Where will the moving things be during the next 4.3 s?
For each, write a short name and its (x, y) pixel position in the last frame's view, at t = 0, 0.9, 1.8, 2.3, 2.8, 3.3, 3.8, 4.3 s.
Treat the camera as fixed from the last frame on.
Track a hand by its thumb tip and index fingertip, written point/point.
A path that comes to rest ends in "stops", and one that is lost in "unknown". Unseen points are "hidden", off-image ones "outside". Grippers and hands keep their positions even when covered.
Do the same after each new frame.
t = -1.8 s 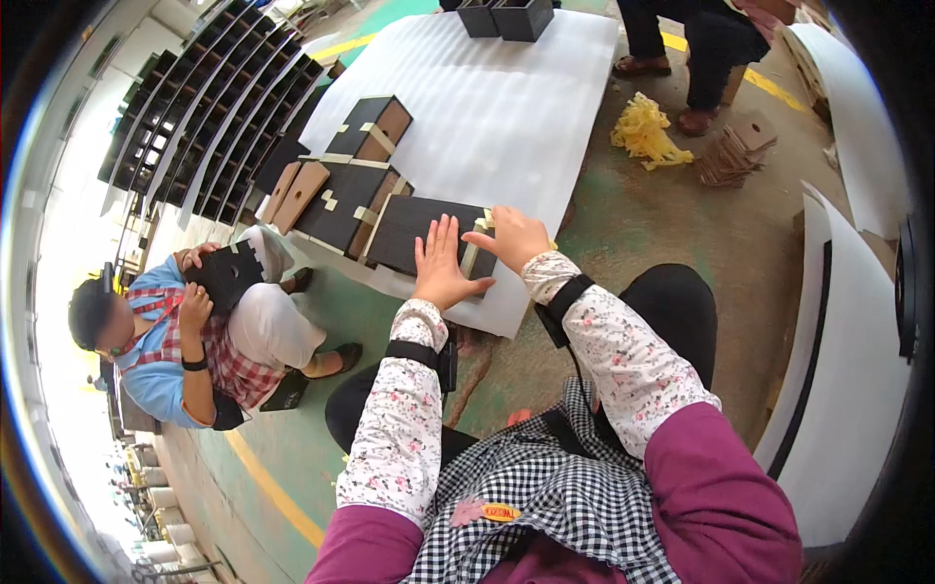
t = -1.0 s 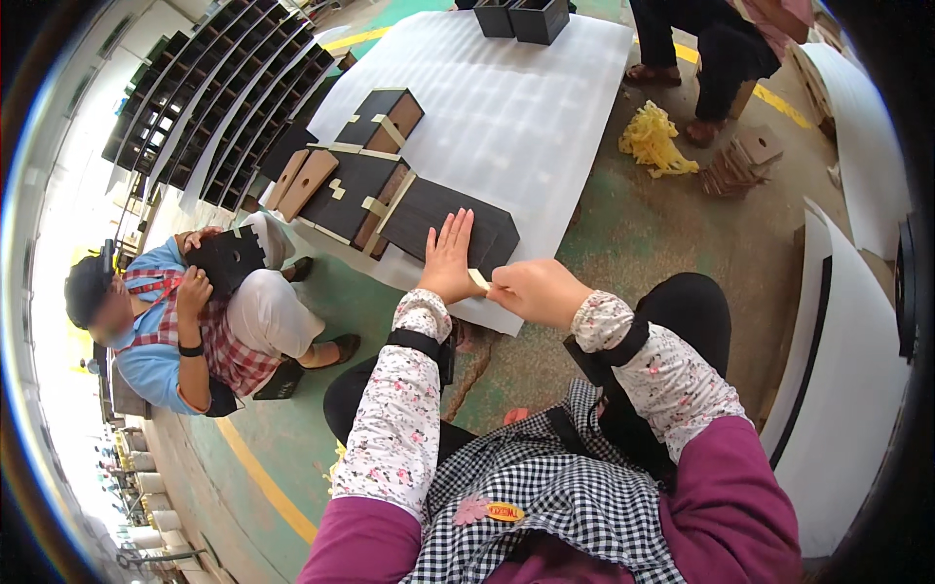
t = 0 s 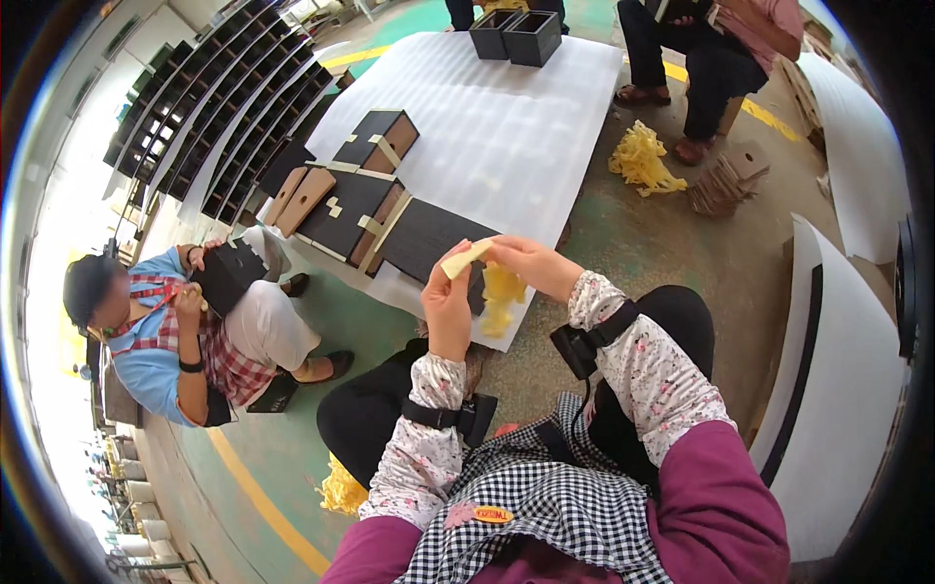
black wooden box: (432, 244) (432, 244) (442, 272) (439, 257) stops
bunch of yellow masking tape: (497, 285) (539, 297) (556, 287) (554, 290) (532, 299) stops
left hand: (463, 260)/(466, 244) (480, 302)/(478, 269) (417, 241)/(405, 248) (497, 271)/(478, 228) (484, 257)/(475, 244) (483, 246)/(476, 243) stops
right hand: (491, 250)/(477, 248) (510, 239)/(502, 237) (513, 217)/(502, 231) (523, 221)/(515, 215) (512, 237)/(502, 228) (505, 235)/(499, 237) (518, 227)/(512, 230) (515, 229)/(508, 236)

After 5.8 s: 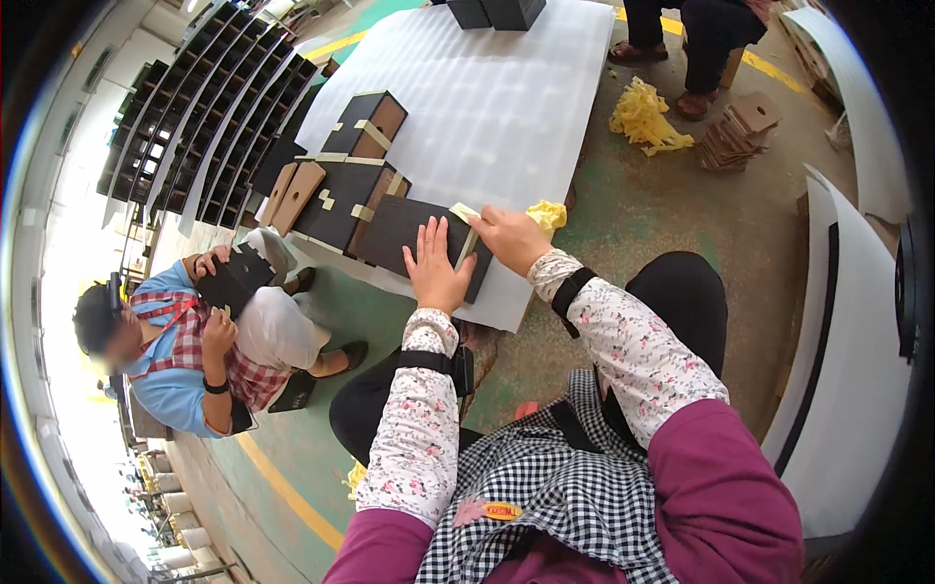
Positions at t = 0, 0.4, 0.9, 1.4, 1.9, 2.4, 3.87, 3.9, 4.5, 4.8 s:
black wooden box: (421, 245) (423, 243) (425, 241) (416, 242) (416, 242) (423, 243) (431, 236) (429, 234) (425, 227) (425, 225)
bunch of yellow masking tape: (545, 218) (547, 243) (525, 283) (497, 292) (521, 288) (539, 306) (512, 258) (510, 256) (478, 203) (488, 265)
right hand: (487, 236)/(478, 222) (488, 241)/(484, 234) (525, 224)/(517, 219) (485, 232)/(482, 223) (477, 226)/(488, 235) (486, 267)/(498, 277) (519, 207)/(511, 212) (524, 207)/(516, 211) (480, 222)/(481, 219) (485, 223)/(480, 225)

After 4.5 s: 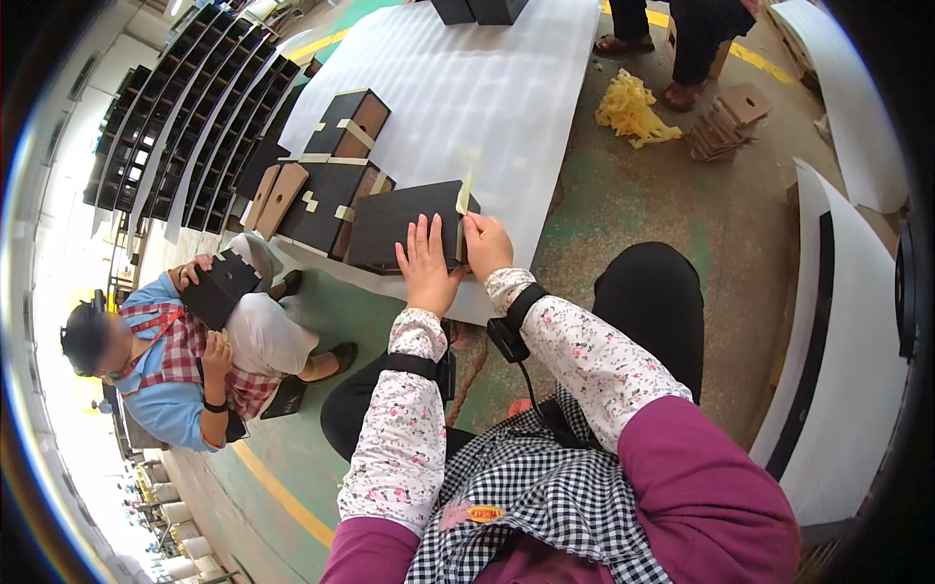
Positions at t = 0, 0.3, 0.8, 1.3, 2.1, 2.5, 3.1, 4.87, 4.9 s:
black wooden box: (411, 226) (411, 224) (413, 225) (415, 225) (410, 228) (410, 230) (396, 243) (412, 227) (413, 226)
bunch of yellow masking tape: (465, 200) (476, 263) (460, 200) (517, 281) (489, 290) (507, 291) (435, 273) hidden hidden
right hand: (468, 219)/(468, 216) (472, 221)/(468, 222) (466, 224)/(466, 219) (486, 247)/(481, 255) (469, 251)/(465, 261) (508, 252)/(494, 258) (469, 268)/(458, 262) (510, 229)/(499, 227) (510, 228)/(499, 226)

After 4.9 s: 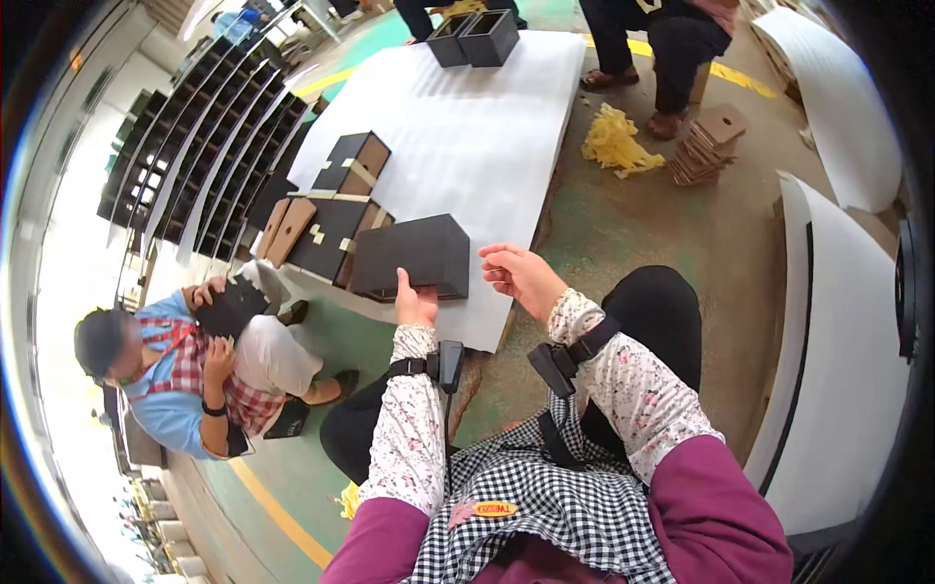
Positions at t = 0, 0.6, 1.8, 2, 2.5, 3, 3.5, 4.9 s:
black wooden box: (411, 258) (399, 272) hidden outside outside (765, 580) hidden hidden
brown wooden panel with a hole: (371, 220) (371, 220) (371, 220) (371, 220) (371, 220) (371, 220) (371, 220) (373, 253)
left hand: (398, 268)/(412, 261) (350, 311)/(363, 300) (498, 206)/(520, 203) (502, 202)/(526, 197) (466, 192)/(485, 188) (461, 211)/(482, 203) (460, 245)/(475, 248) (346, 234)/(319, 236)
right hand: (492, 257)/(483, 256) (469, 284)/(464, 217) (841, 511)/(847, 506) (781, 552)/(792, 552) (763, 560)/(774, 558) (820, 509)/(831, 502) (508, 311)/(498, 298) (508, 332)/(508, 321)

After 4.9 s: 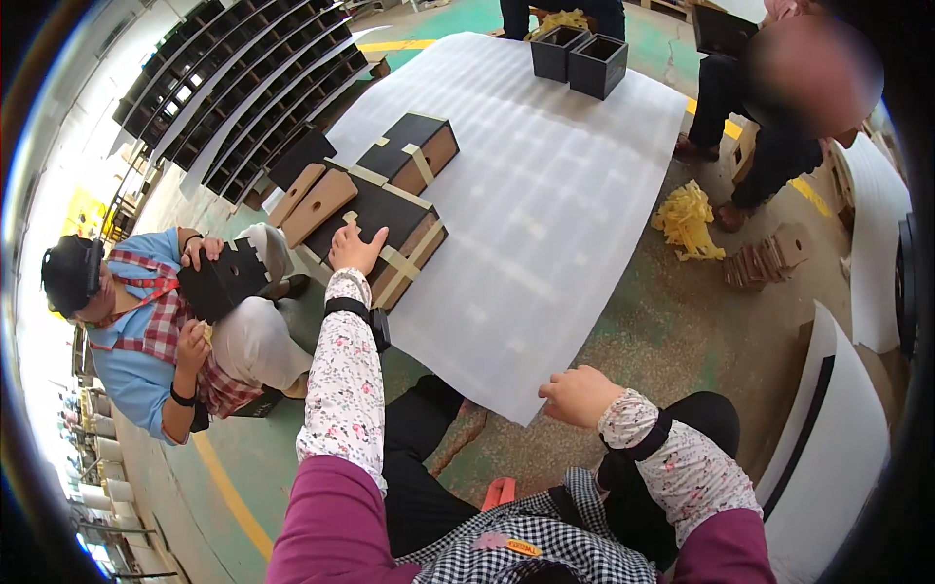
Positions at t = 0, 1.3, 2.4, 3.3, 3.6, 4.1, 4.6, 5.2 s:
black wooden box with taped edges: (375, 238) (474, 316) (473, 310) hidden hidden (471, 311) stops
brown wooden panel with a hole: (408, 261) (484, 360) (484, 357) hidden hidden (482, 360) stops
strip of masking tape: (399, 261) (399, 261) (487, 310) (484, 311) (486, 313) (486, 315) (483, 311) (489, 324)
left hand: (384, 233)/(350, 222) (457, 316)/(429, 289) (461, 312)/(436, 287) unknown
right hand: (549, 411)/(550, 398) (495, 335)/(496, 316) (488, 343)/(493, 316) (486, 340)/(486, 317) (486, 325)/(492, 311) (490, 326)/(494, 321) (494, 324)/(495, 318) (501, 346)/(502, 339)

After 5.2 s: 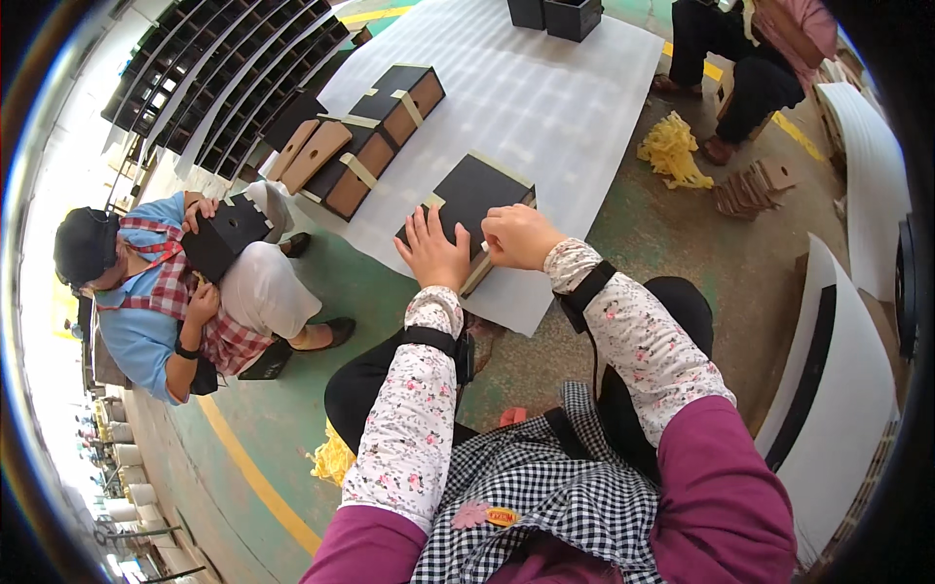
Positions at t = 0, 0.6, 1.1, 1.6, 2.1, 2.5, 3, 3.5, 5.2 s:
black wooden box with taped edges: (467, 216) (471, 215) (454, 204) (446, 200) (452, 197) (467, 196) (465, 199) (461, 202) (479, 202)
brown wooden panel with a hole: (481, 269) (509, 234) (476, 217) (454, 216) (458, 208) (478, 208) (476, 219) (483, 224) (552, 231)
strip of masking tape: (485, 247) (498, 253) (467, 288) (472, 201) (531, 181) (589, 180) (491, 203) hidden hidden
long strip of masking tape: (476, 277) (476, 277) (503, 198) (485, 181) (486, 187) (500, 184) (500, 188) (555, 171) (562, 225)
left hand: (458, 227)/(432, 207) (494, 238)/(437, 206) (461, 206)/(416, 187) (438, 197)/(413, 187) (439, 194)/(411, 184) (461, 196)/(423, 181) (459, 203)/(417, 185) (469, 217)/(427, 189) (546, 266)/(543, 240)
right hand: (496, 251)/(497, 245) (491, 250)/(513, 255) (474, 302)/(471, 317) (479, 220)/(495, 214) (528, 196)/(531, 195) (569, 196)/(578, 188) (475, 216)/(504, 196) (576, 161)/(572, 161) (556, 242)/(544, 237)

